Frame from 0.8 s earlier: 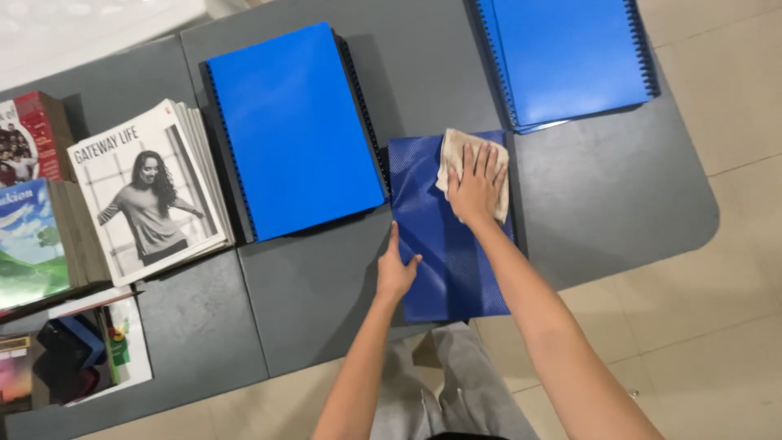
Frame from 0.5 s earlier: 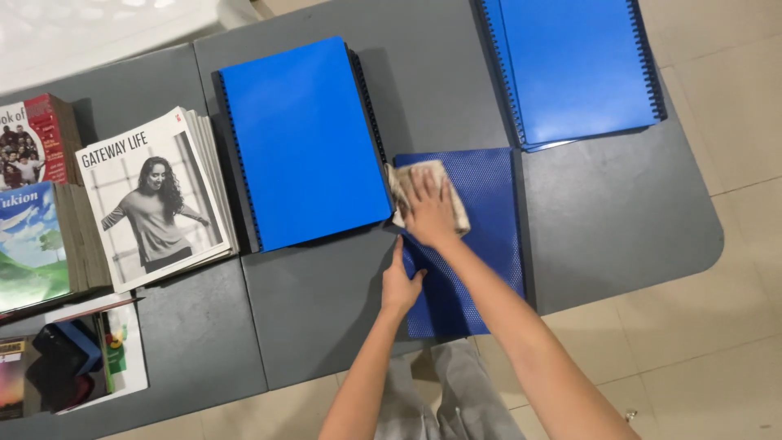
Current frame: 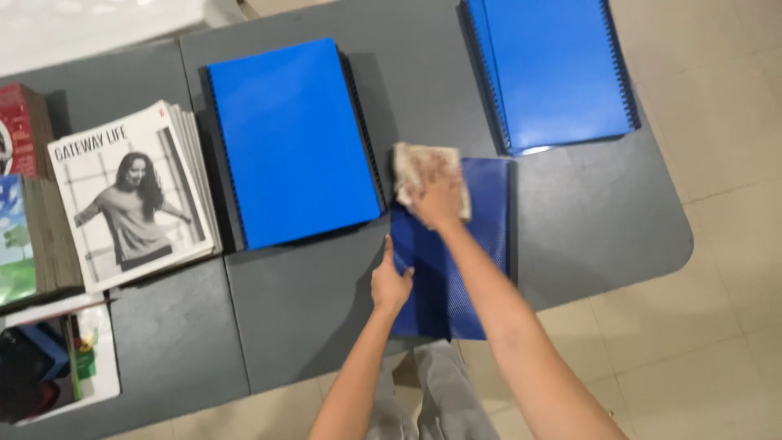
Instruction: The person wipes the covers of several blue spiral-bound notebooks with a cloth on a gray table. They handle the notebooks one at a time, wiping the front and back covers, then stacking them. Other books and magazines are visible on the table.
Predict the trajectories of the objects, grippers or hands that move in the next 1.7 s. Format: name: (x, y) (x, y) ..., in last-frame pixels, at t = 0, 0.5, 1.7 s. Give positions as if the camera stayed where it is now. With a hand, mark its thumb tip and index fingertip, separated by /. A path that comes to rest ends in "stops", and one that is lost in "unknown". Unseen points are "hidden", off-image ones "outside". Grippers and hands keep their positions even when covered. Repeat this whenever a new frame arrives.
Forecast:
beige cloth: (430, 180) (442, 235) (542, 305)
left hand: (410, 271)/(384, 234) (412, 269)/(387, 234) (415, 282)/(414, 267)
right hand: (403, 188)/(411, 157) (421, 247)/(429, 218) (539, 301)/(563, 283)

